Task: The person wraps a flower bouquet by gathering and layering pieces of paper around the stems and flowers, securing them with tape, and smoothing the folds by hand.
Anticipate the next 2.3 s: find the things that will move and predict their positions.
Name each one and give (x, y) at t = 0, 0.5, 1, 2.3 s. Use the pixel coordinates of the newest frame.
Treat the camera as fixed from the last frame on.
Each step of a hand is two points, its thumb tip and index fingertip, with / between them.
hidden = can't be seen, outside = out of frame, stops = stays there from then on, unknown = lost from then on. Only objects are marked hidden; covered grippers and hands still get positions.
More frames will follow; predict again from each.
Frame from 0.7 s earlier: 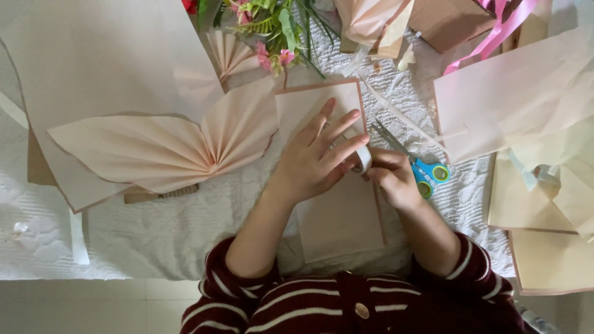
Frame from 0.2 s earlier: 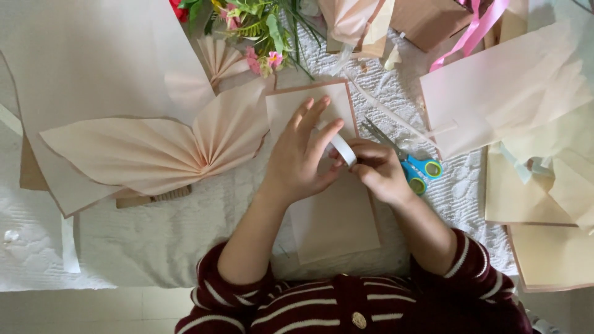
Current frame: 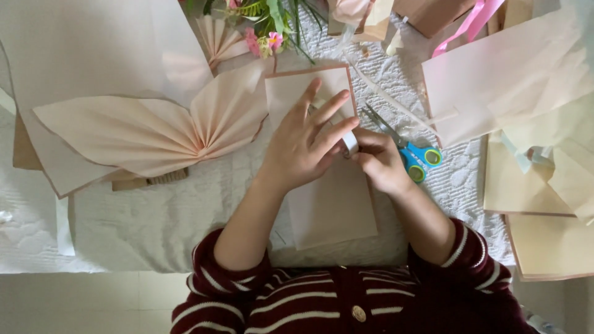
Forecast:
roll of white tape: (336, 130) (346, 129) (343, 126) (350, 139)
left hand: (338, 137)/(362, 120) (349, 159)/(337, 102) (347, 142)/(356, 113) (350, 150)/(375, 134)
right hand: (351, 155)/(347, 159) (352, 169)/(338, 170) (355, 163)/(336, 162) (368, 166)/(357, 161)

